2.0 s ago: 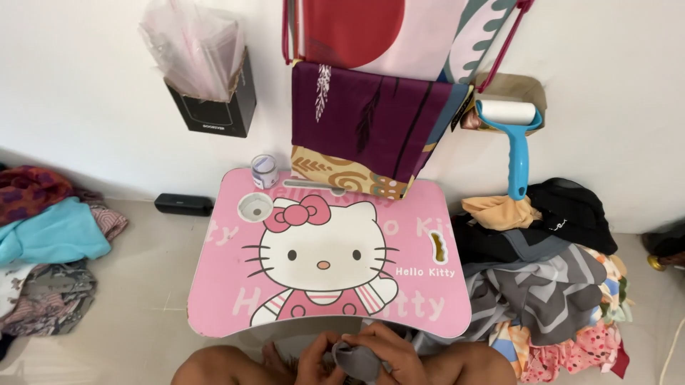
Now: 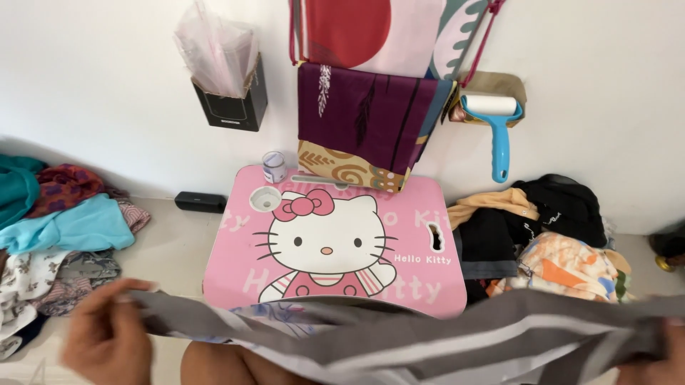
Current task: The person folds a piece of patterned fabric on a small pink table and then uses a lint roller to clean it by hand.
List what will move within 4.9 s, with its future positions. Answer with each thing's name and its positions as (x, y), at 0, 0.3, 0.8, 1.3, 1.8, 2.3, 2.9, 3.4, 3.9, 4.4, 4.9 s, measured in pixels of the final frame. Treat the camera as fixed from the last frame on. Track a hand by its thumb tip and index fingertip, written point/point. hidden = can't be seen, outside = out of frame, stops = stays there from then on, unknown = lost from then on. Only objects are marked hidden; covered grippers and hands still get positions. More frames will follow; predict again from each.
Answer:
gray striped floral scarf: (396, 342) (367, 341) (363, 347) (397, 351) (388, 343) (356, 333) (364, 349) (374, 347) (372, 357) stops
left hand: (118, 301)/(130, 284) (342, 343)/(349, 336) (313, 354)/(319, 347) (311, 358)/(303, 351) (267, 320)/(278, 304) (233, 310)/(245, 295) (321, 271)/(319, 263) (326, 273)/(327, 268) (369, 308)/(365, 284) (370, 309)/(365, 301) (369, 313)/(370, 307)
right hand: (617, 320)/(629, 310) (382, 360)/(384, 363) (397, 340)/(393, 343) (476, 318)/(473, 313) (460, 319)/(458, 321) outside (381, 315)/(372, 307) (401, 285)/(397, 280) (380, 298)/(381, 292) (369, 303)/(371, 296) (375, 309)/(377, 306)

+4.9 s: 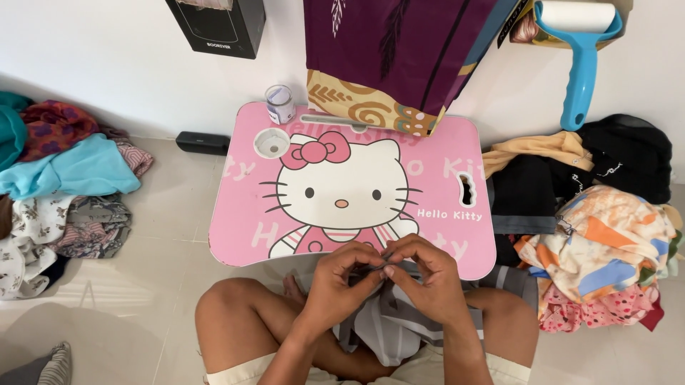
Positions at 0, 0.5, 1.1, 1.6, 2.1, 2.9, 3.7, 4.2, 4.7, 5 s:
gray striped floral scarf: (387, 319) (394, 293) (405, 262) (389, 261) (369, 252) (365, 251) (373, 266) (375, 285) stops
left hand: (382, 271)/(383, 265) (343, 269)/(357, 260) (208, 237)/(206, 225) (150, 225)/(154, 223) (146, 224)/(159, 206) (140, 219)/(147, 211) (339, 246)/(328, 218) (399, 262)/(400, 250) (377, 253)/(377, 249) (371, 251)/(372, 248)
right hand: (388, 267)/(392, 264) (431, 255)/(439, 251) (595, 218)/(605, 226) (584, 223)/(598, 229) (552, 214)/(567, 219) (524, 208)/(538, 210) (461, 235)/(471, 234) (403, 262)/(410, 250) (391, 266)/(401, 257) (385, 268)/(396, 267)

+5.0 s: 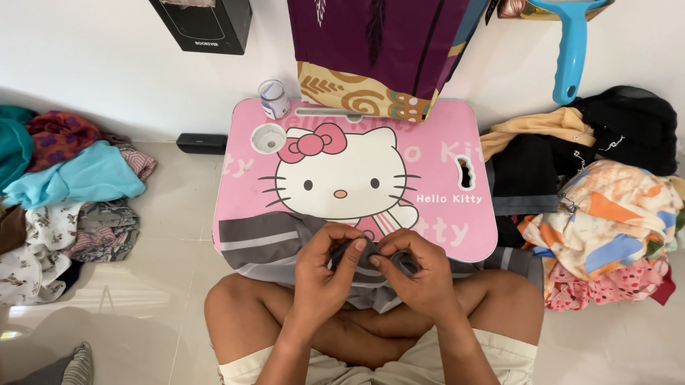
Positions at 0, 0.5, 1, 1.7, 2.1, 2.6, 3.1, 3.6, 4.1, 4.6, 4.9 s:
gray striped floral scarf: (362, 278) (354, 270) (300, 267) (269, 276) (273, 268) (284, 268) (290, 267) (264, 262) (265, 272) (284, 268) (343, 284)
left hand: (358, 242)/(359, 238) (338, 235)/(336, 232) (162, 260)/(152, 257) (25, 301)/(61, 295) (70, 229)/(67, 228) (188, 211)/(181, 212) (188, 215)/(178, 217) (45, 209)/(47, 205) (7, 228)/(36, 227) unknown
right hand: (376, 258)/(386, 256) (370, 269)/(373, 264) (406, 279)/(400, 274) (366, 283)/(358, 262) (338, 302)/(338, 281) (299, 313)/(312, 299) (332, 289)/(344, 283) (382, 290)/(415, 289) (410, 288)/(424, 284) (475, 262)/(485, 254) (427, 262)/(443, 252)

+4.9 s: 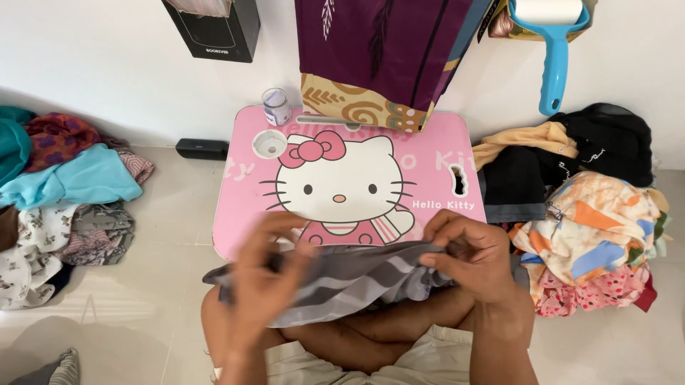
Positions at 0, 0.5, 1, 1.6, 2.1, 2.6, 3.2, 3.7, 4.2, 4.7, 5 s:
gray striped floral scarf: (342, 280) (381, 290) (367, 269) (331, 256) (330, 258) (329, 257) (333, 255) (328, 256) (329, 256) (322, 261) (316, 261)
left hand: (298, 241)/(296, 226) (384, 253)/(391, 251) (339, 221)/(346, 216) (236, 199)/(238, 194) (209, 198)/(209, 194) (207, 192)/(211, 186) (210, 197)/(215, 192) (208, 196)/(213, 190) (201, 199)/(205, 196) (178, 222)/(176, 219) (163, 222)/(162, 219)
right hand: (422, 260)/(437, 250) (393, 269)/(408, 263) (393, 278)/(424, 281) (414, 278)/(444, 291) (429, 284)/(436, 283) (435, 295)/(439, 290) (437, 268)/(443, 265) (438, 280)/(446, 276) (447, 274)/(452, 275) (454, 256)/(451, 254) (459, 255)/(455, 251)

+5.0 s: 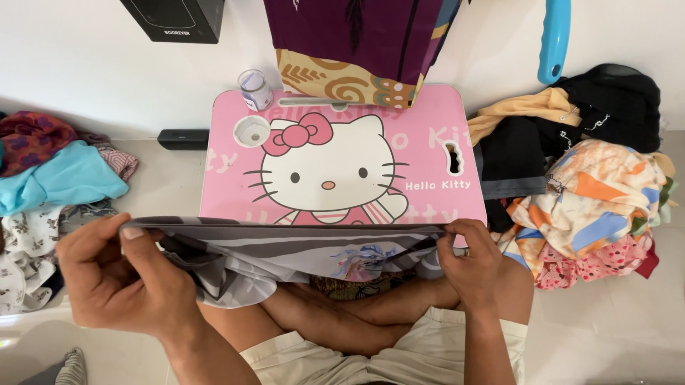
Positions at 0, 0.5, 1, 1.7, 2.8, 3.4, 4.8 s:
gray striped floral scarf: (300, 251) (284, 251) (287, 246) (299, 243) (285, 239) (296, 251) (296, 237)
left hand: (120, 225)/(120, 221) (99, 232)/(98, 224) (164, 198)/(165, 196) (215, 188)/(217, 181) (147, 179)/(151, 174) (100, 217)/(107, 211) (373, 241)/(380, 230)
right hand: (454, 232)/(448, 228) (438, 235)/(435, 231) (364, 283)/(365, 261) (326, 304)/(342, 272) (371, 265)/(374, 266) (441, 230)/(446, 231) (408, 240)/(399, 228)

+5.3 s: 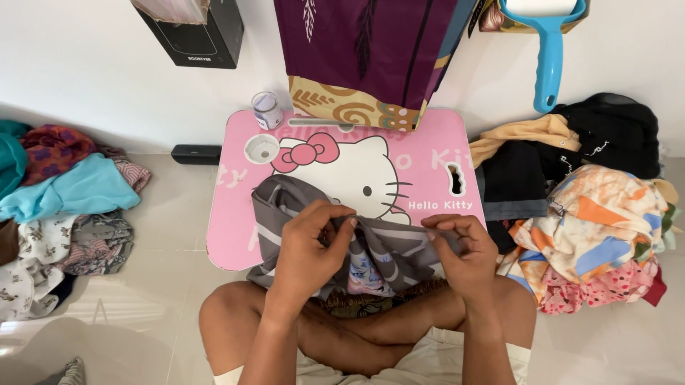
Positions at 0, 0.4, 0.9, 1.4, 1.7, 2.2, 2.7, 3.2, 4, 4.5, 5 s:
gray striped floral scarf: (348, 248) (327, 235) (328, 235) (334, 252) (329, 249) (341, 256) (344, 265) (355, 253) (363, 240) (360, 241) (356, 236)
left hand: (351, 221)/(356, 214) (368, 231)/(374, 224) (351, 228)/(356, 219) (337, 252)/(356, 261) (347, 263)/(360, 278) (308, 236)/(326, 233) (306, 229)/(320, 223) (322, 206)/(332, 201) (327, 185)/(340, 180) (323, 184)/(336, 181) (309, 193)/(322, 167)
right hand: (434, 234)/(438, 229) (385, 249)/(392, 240) (379, 271)/(389, 272) (400, 259)/(403, 257) (377, 251)/(379, 250) (406, 241)/(411, 237) (429, 251)/(436, 248) (455, 236)/(467, 223) (457, 217)/(468, 209) (453, 215)/(457, 205) (443, 205)/(449, 197)

